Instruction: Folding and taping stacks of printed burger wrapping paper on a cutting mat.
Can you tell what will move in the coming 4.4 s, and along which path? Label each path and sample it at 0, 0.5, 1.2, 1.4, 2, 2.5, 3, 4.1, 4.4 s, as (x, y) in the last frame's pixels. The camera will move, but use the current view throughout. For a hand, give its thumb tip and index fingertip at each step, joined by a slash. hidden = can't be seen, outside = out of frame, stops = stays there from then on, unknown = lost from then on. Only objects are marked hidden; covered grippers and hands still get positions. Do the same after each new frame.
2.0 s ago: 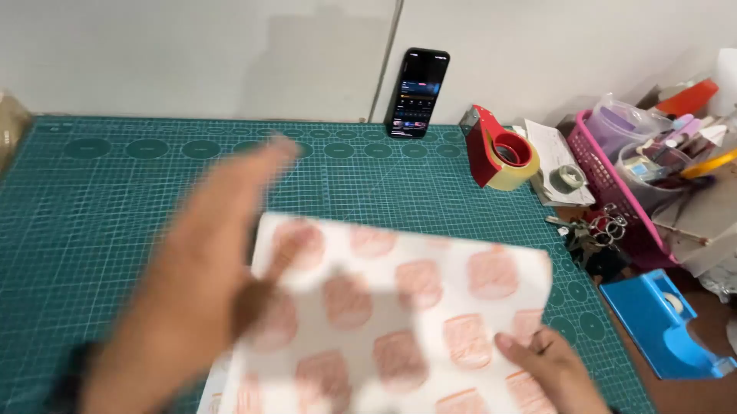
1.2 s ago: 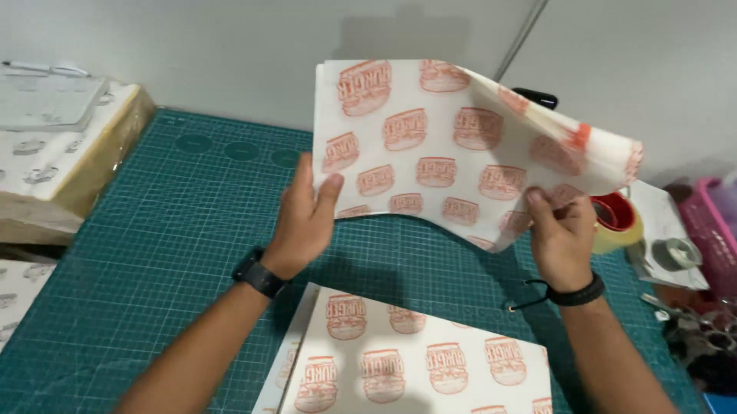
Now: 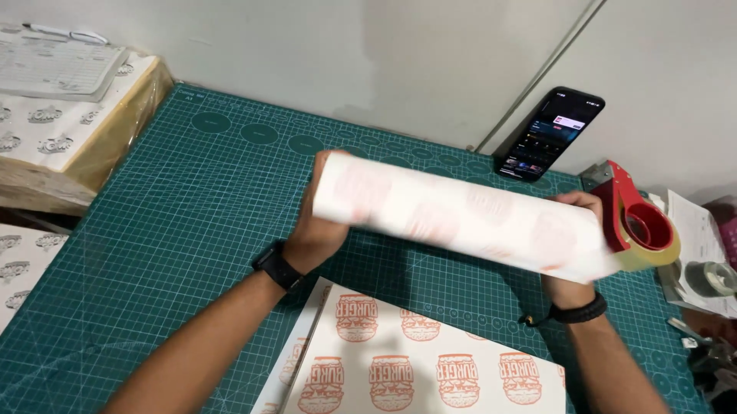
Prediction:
thin stack of burger wrapping paper: (458, 216) (453, 203) (474, 165) (463, 164) (466, 166) (459, 168) (425, 158) (373, 176) (396, 182)
left hand: (373, 206)/(353, 164) (358, 171)/(355, 167) (363, 179)/(355, 166) (363, 183)/(358, 166) (360, 184)/(357, 174) (357, 190)/(353, 178) (326, 166)/(323, 157) (291, 235)/(297, 146) (306, 248)/(322, 156)
right hand: (556, 210)/(563, 204) (568, 202)/(573, 216) (562, 201)/(591, 179) (548, 207)/(563, 193) (549, 211)/(570, 186) (543, 209)/(554, 188) (513, 186)/(518, 175) (448, 188)/(454, 192) (469, 195)/(471, 200)

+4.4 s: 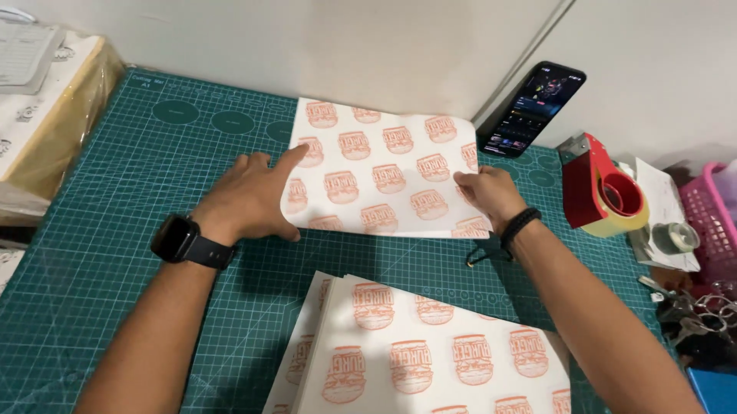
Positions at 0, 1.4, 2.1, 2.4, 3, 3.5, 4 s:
thin stack of burger wrapping paper: (383, 167) (354, 165) (351, 161) (346, 161) (340, 160) (340, 158) (334, 157)
left hand: (297, 244)/(304, 145) (255, 231)/(274, 127) (250, 223)/(272, 131) (253, 220)/(274, 132) (252, 223)/(264, 167) (249, 222)/(264, 148) (386, 274)/(389, 246)
right hand: (455, 175)/(458, 180) (425, 215)/(446, 153) (429, 245)/(430, 211) (433, 242)/(432, 228) (435, 239)/(433, 230) (469, 246)/(462, 226) (577, 380)/(589, 328)

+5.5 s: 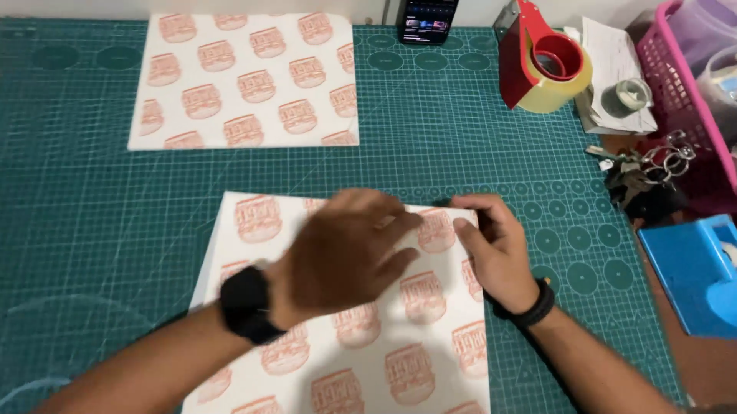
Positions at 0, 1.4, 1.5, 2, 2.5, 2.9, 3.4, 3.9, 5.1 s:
thick stack of burger wrapping paper: (343, 320) (351, 243) stops
left hand: (415, 251)/(417, 219) (409, 213)/(412, 228) (409, 211)/(411, 229) (414, 210)/(410, 226) (408, 216)/(407, 233) (401, 218)/(405, 236) (395, 214)/(401, 237) (388, 217)/(399, 243) (405, 228)/(403, 216)
right hand: (460, 219)/(455, 203) (466, 242)/(488, 220) (478, 258)/(508, 234) (467, 244)/(490, 223) (465, 236)/(485, 222) (463, 237)/(486, 221) (462, 235)/(480, 221) (464, 234)/(485, 213) (462, 237)/(482, 221)

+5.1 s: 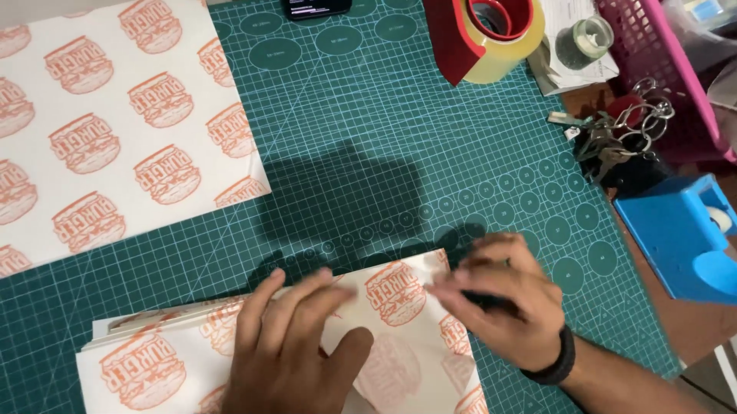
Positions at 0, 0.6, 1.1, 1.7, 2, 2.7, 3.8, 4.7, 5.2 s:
left hand: (354, 319)/(348, 305) (356, 323)/(354, 343) (364, 317)/(363, 333) (353, 323)/(357, 339) (327, 321)/(355, 339) (358, 317)/(359, 336) (364, 322)/(364, 342) (336, 323)/(360, 340) (325, 318)/(343, 349)
right hand: (430, 295)/(452, 278) (442, 316)/(472, 321) (432, 293)/(455, 277) (447, 332)/(476, 323) (443, 307)/(460, 276) (432, 297)/(461, 279) (434, 288)/(459, 270) (446, 297)/(473, 274) (453, 305)/(481, 280)

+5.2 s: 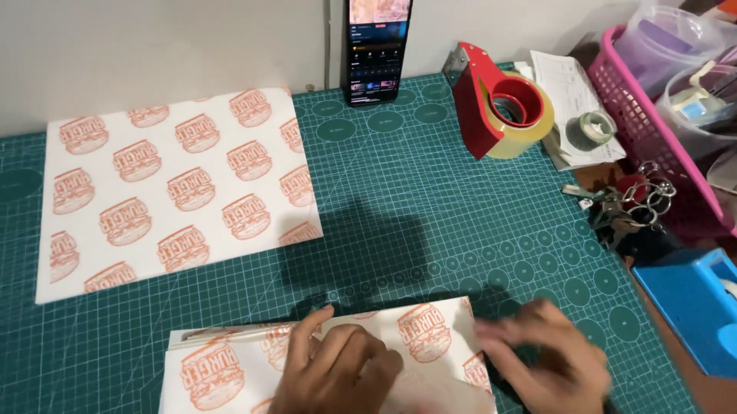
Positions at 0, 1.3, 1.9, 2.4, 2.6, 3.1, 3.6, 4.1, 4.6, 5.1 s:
thick stack of burger wrapping paper: (328, 371) (323, 380) (322, 377) (328, 375) (325, 377) (334, 372) (347, 362) (398, 355) (413, 340) (408, 348)
left hand: (368, 343)/(381, 372) (386, 353)/(385, 368) (375, 339)/(381, 376) (371, 342)/(390, 372) (367, 344)/(389, 372) (442, 413)/(403, 355) (440, 402)/(395, 377) (381, 359)/(382, 364) (363, 338)/(368, 338) (380, 359)/(377, 359)
right hand: (478, 346)/(502, 323) (455, 338)/(471, 320) (485, 381)/(519, 352) (501, 385)/(513, 362) (460, 329)/(478, 302) (461, 326)/(475, 301) (476, 328)/(486, 308) (495, 344)/(493, 324) (492, 331)/(502, 319) (514, 399)/(507, 383)

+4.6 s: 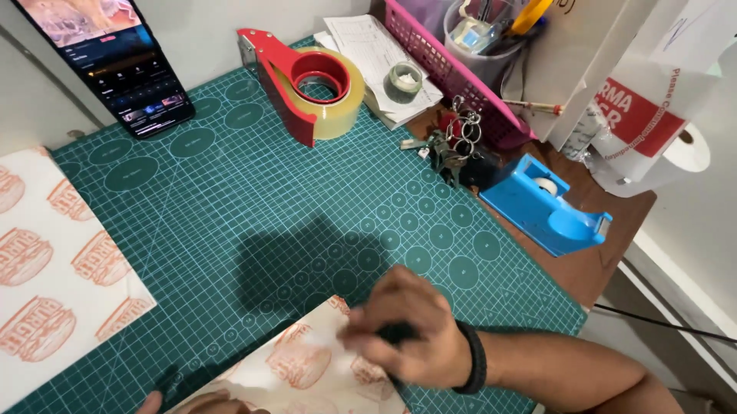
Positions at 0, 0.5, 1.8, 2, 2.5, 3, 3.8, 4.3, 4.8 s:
thick stack of burger wrapping paper: (288, 377) (270, 398) outside outside outside outside outside outside outside
left hand: (249, 394)/(255, 391) outside outside (244, 407)/outside (255, 410)/outside outside outside outside outside
right hand: (348, 337)/(353, 320) (373, 405)/(363, 392) (343, 345)/(346, 307) (332, 350)/(338, 330) (329, 346)/(338, 327) (330, 345)/(339, 326) (353, 335)/(355, 310) (353, 351)/(353, 322) (369, 380)/(368, 351)

